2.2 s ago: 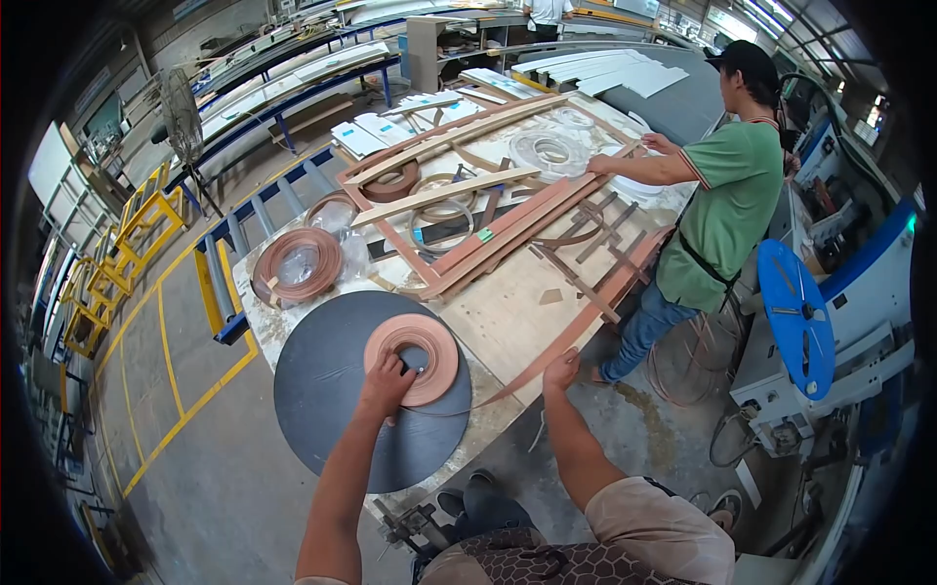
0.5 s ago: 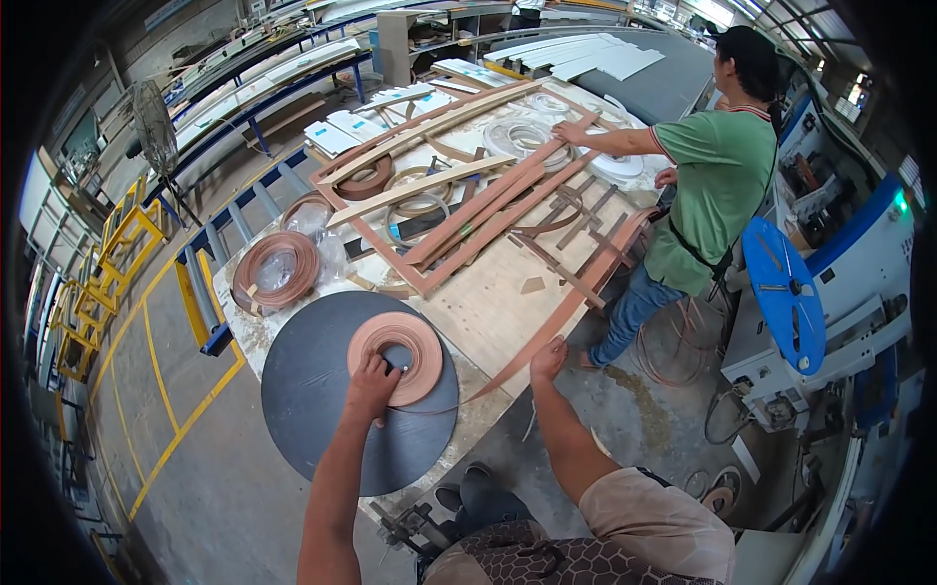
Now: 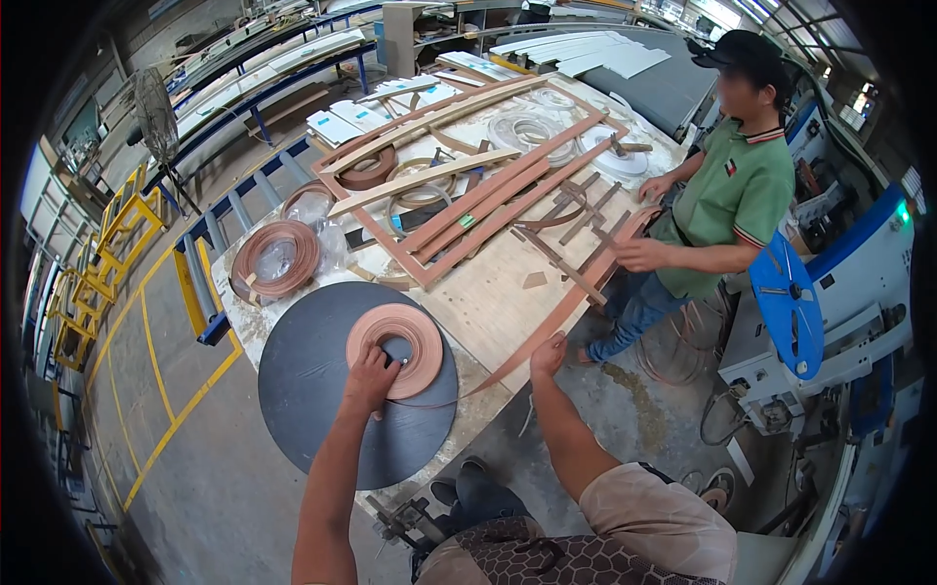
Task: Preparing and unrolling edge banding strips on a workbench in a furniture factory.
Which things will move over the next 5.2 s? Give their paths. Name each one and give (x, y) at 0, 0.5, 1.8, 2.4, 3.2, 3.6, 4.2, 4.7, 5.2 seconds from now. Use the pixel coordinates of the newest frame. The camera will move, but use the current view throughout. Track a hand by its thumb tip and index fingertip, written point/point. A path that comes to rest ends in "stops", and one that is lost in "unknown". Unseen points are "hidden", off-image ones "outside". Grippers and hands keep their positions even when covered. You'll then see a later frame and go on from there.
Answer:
left hand: (382, 392)/(392, 367) (379, 398)/(392, 369) (377, 414)/(396, 359) stops

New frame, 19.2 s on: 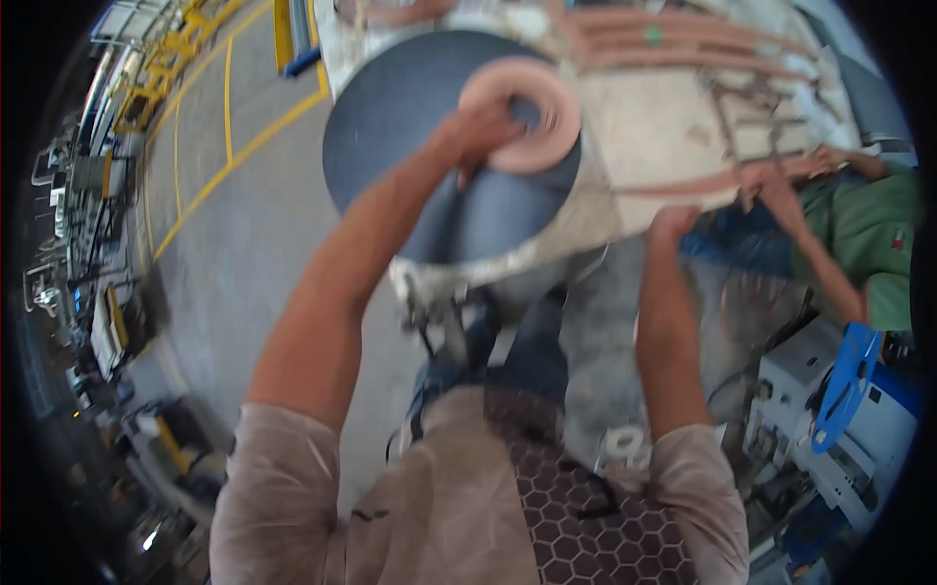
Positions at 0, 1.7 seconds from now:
right hand: (690, 225)/(683, 211) (669, 213)/(682, 212)

